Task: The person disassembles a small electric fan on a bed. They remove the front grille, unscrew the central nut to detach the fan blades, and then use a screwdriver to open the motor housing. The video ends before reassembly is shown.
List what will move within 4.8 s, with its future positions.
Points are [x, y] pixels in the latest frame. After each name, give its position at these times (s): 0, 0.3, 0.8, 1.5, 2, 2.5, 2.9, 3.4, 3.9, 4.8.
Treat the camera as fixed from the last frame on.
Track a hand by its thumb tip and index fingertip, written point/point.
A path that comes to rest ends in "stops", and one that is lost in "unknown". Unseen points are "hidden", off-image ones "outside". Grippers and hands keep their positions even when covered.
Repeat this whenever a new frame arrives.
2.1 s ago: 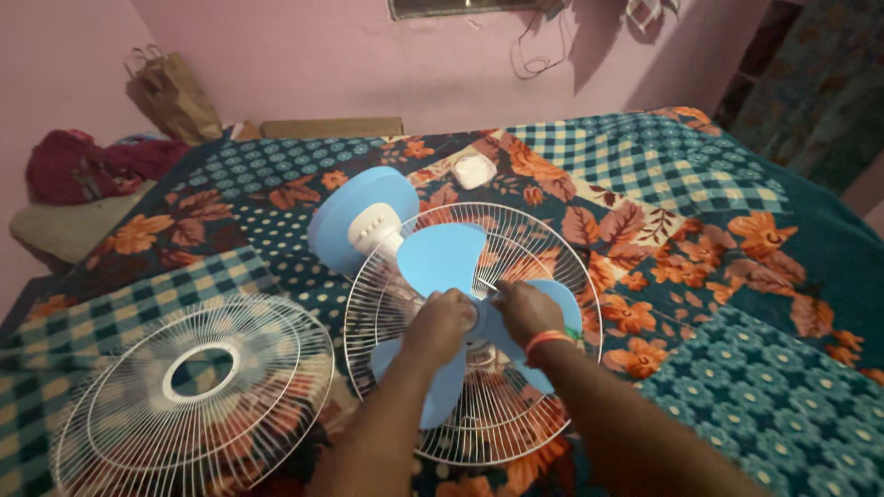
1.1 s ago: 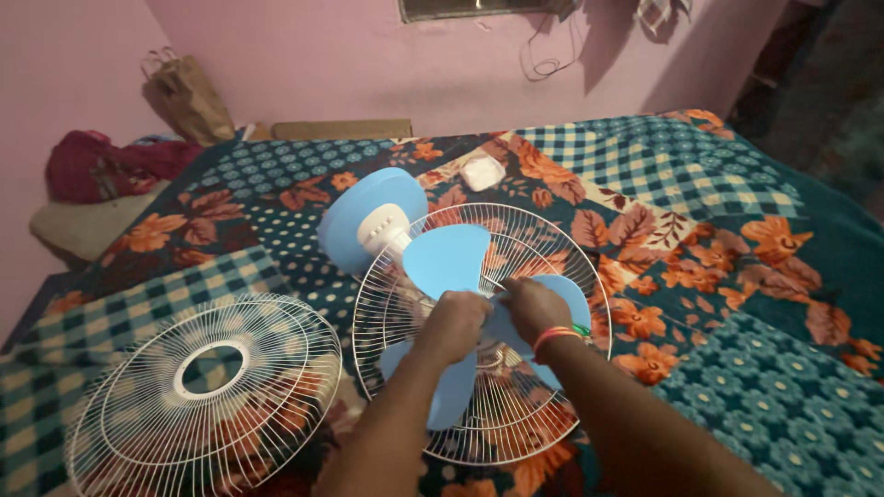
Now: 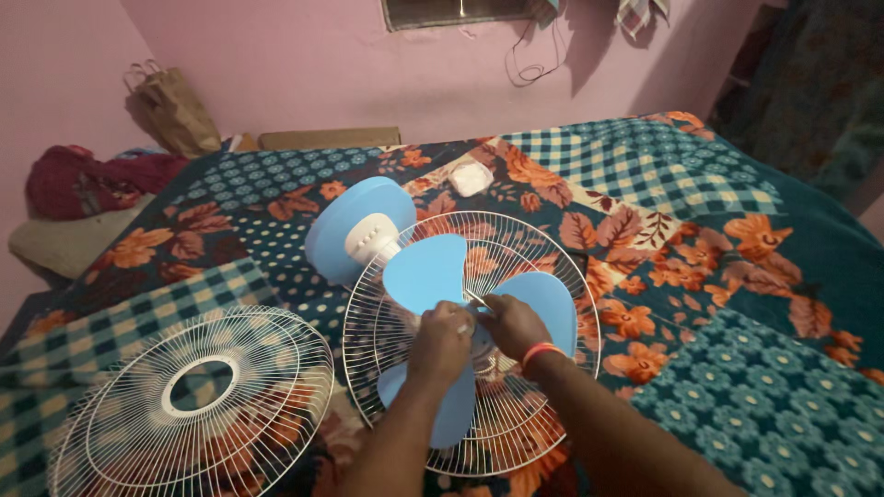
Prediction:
white blade nut: [461, 326] [458, 323] [467, 327] [466, 323] [461, 324] [462, 321] [405, 333] [327, 423] [344, 447] [326, 443]
green-handled screwdriver: [492, 309] [492, 310] [493, 311] [492, 309] [489, 309] [488, 310] [487, 307] [427, 331] [409, 390] [514, 380]
left hand: [469, 326]/[467, 316] [468, 331]/[463, 321] [472, 331]/[471, 302] [470, 328]/[467, 314] [468, 330]/[461, 303] [468, 329]/[456, 302] [394, 328]/[402, 323] [329, 422]/[325, 414] [332, 423]/[325, 421] [464, 335]/[449, 328]
right hand: [480, 314]/[478, 303] [480, 315]/[477, 303] [479, 314]/[479, 305] [477, 314]/[475, 305] [479, 313]/[477, 305] [479, 314]/[477, 306] [477, 312]/[476, 300] [416, 338]/[422, 320] [396, 391]/[397, 398] [487, 327]/[485, 345]

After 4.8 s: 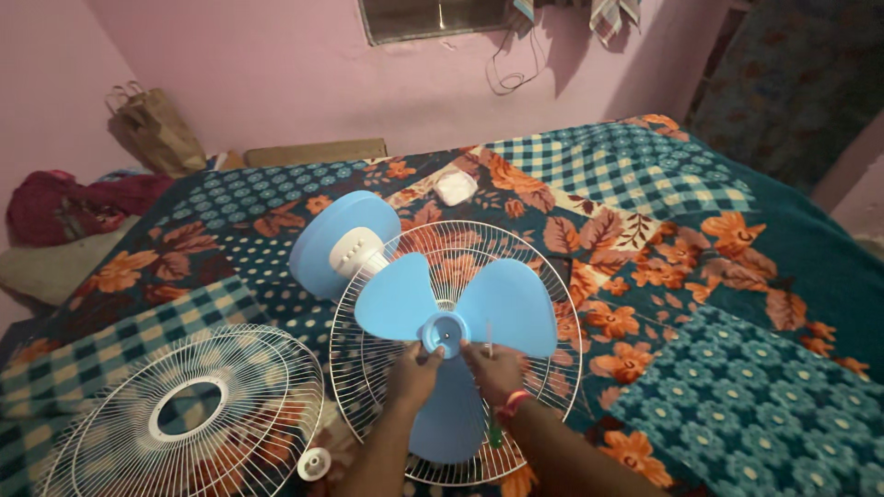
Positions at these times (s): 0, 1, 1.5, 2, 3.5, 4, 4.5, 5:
table fan body with rear grille: [435, 297] [435, 297] [435, 297] [435, 297] [435, 297] [435, 297] [424, 330] [431, 348]
blue three-blade fan propeller: [446, 334] [414, 337] [398, 338] [279, 378] [169, 424] [194, 445] stops
green-handled screwdriver: [493, 393] [467, 331] [459, 329] [372, 375] hidden [483, 362] [475, 363] [465, 368]
left hand: [443, 351]/[428, 344] [419, 350]/[416, 345] [401, 342]/[407, 348] [301, 384]/[295, 387] [243, 406]/[194, 412] [450, 445]/[436, 426] [490, 490]/[487, 483] [355, 460]/[352, 461]
right hand: [464, 342]/[464, 359] [442, 335]/[445, 344] [430, 331]/[429, 342] [325, 368]/[331, 375] [379, 388]/[386, 384] [459, 357]/[466, 337] [448, 368]/[451, 346] [450, 376]/[456, 371]

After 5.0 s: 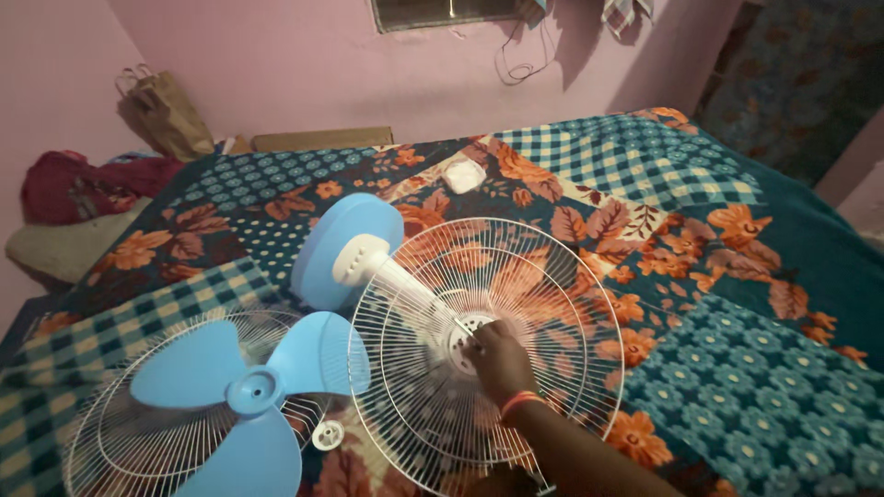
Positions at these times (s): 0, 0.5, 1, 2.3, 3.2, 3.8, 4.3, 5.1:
table fan body with rear grille: [452, 319] [446, 324] [429, 328] [419, 300] [425, 236] [398, 243] [398, 258] [419, 314]
green-handled screwdriver: [481, 342] [516, 357] [491, 343] [559, 238] [548, 180] [509, 285] [512, 372] [527, 375]
left hand: [372, 430]/[368, 431] [367, 430]/[366, 432] [476, 402]/[472, 395] [421, 400]/[355, 388] [406, 341]/[384, 333] [299, 313]/[370, 286] [347, 321]/[369, 301] [403, 393]/[422, 386]
right hand: [466, 349]/[472, 345] [473, 346]/[476, 344] [464, 344]/[467, 342] [542, 255]/[564, 254] [525, 176]/[540, 177] [463, 293]/[463, 287] [472, 416]/[459, 397] [496, 408]/[496, 378]

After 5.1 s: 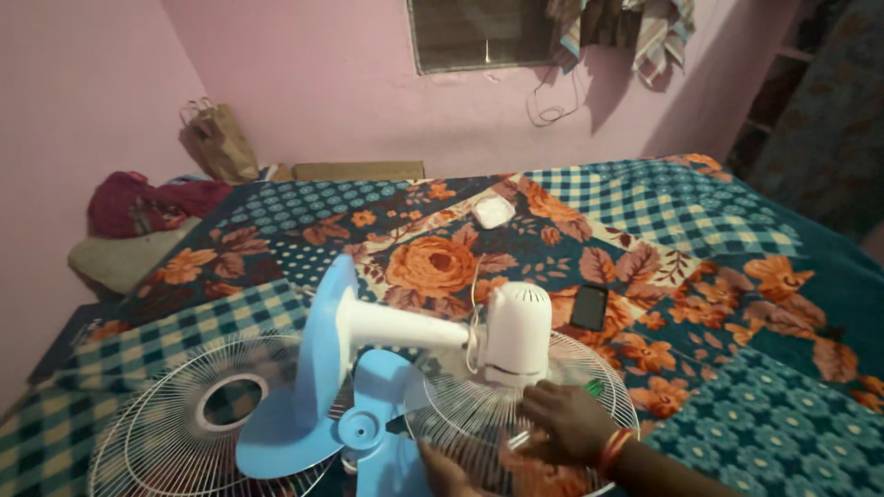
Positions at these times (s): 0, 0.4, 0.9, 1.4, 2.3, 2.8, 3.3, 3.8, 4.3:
table fan body with rear grille: [477, 345] [487, 358] [488, 366] [486, 368] [487, 365] [484, 350] [498, 336] [511, 333] [502, 351]
green-handled screwdriver: [555, 414] [496, 397] [530, 350] [549, 297] [580, 348] [579, 350] [589, 341] [579, 381] [542, 391]
left hand: [425, 423]/[443, 418] [447, 444]/[466, 457] [467, 451]/[481, 480] [467, 457]/[491, 494] [467, 455]/[467, 485] [450, 432]/[402, 430] [446, 344]/[416, 339] [461, 338]/[456, 303] [481, 348]/[458, 335]
right hand: [522, 446]/[524, 415] [482, 390]/[487, 384] [502, 328]/[504, 345] [543, 246]/[540, 265] [553, 285]/[545, 306] [552, 292]/[549, 324] [576, 305]/[573, 342] [571, 358]/[561, 389] [541, 376]/[530, 387]

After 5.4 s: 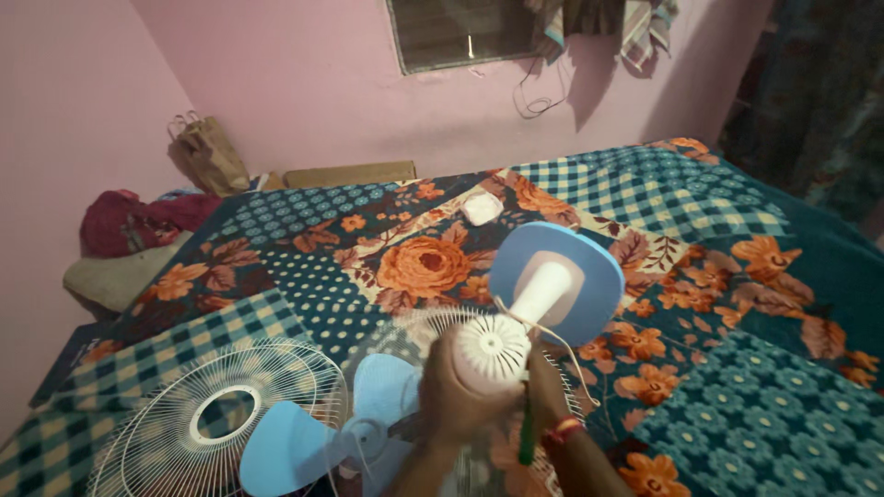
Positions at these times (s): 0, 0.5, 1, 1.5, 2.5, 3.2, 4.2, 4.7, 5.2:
table fan body with rear grille: [508, 342] [466, 338] [457, 345] [455, 353] [447, 357] [448, 351] stops
green-handled screwdriver: [528, 421] [483, 426] [495, 405] [497, 405] [491, 394] [492, 381] [488, 399] [484, 396] [481, 394]
left hand: [517, 391]/[456, 324] [424, 362]/[406, 294] [423, 349]/[373, 318] [459, 407]/[432, 376] [434, 398]/[401, 365] [406, 354]/[402, 312] [471, 398]/[436, 369] [488, 429]/[497, 425] [419, 341]/[408, 298]
right hand: [538, 330]/[512, 355] [489, 345]/[464, 359] [487, 402]/[482, 388] [484, 404]/[474, 405] [488, 400]/[476, 379] [495, 392]/[494, 397] [480, 399]/[466, 390] [481, 393]/[469, 411] [487, 395]/[475, 411]

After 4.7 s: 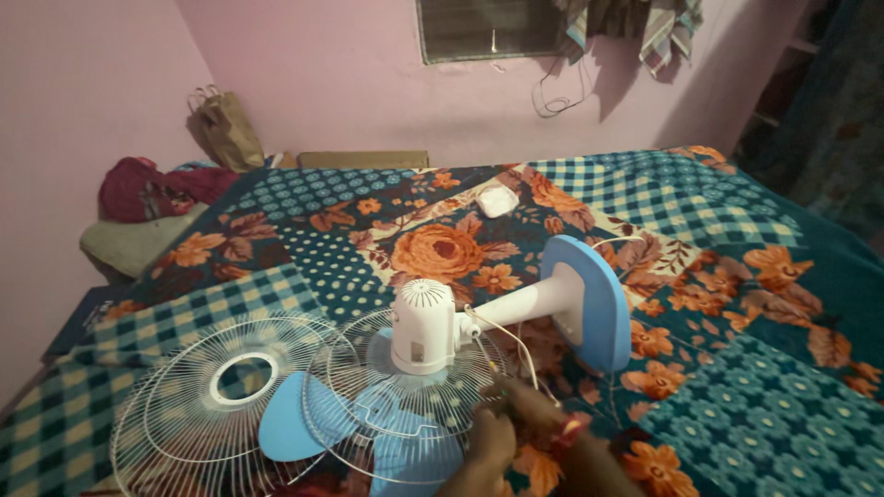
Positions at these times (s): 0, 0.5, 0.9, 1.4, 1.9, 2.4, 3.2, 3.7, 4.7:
green-handled screwdriver: [499, 378] [498, 375] [501, 369] [503, 368] [497, 371] [501, 365] [503, 372] [501, 372] [497, 360]
left hand: [503, 408]/[511, 406] [444, 321]/[435, 280] [440, 328]/[439, 291] [438, 330]/[438, 292] [442, 331]/[441, 294] [441, 328]/[440, 291] [441, 331]/[440, 295] [447, 332]/[441, 293] [489, 353]/[492, 364]
right hand: [497, 375]/[484, 392] [504, 376]/[492, 391] [499, 382]/[499, 392] [511, 380]/[522, 388] [499, 369]/[490, 379] [503, 363]/[495, 389] [515, 363]/[501, 375] [512, 375]/[497, 390] [496, 377]/[500, 374]

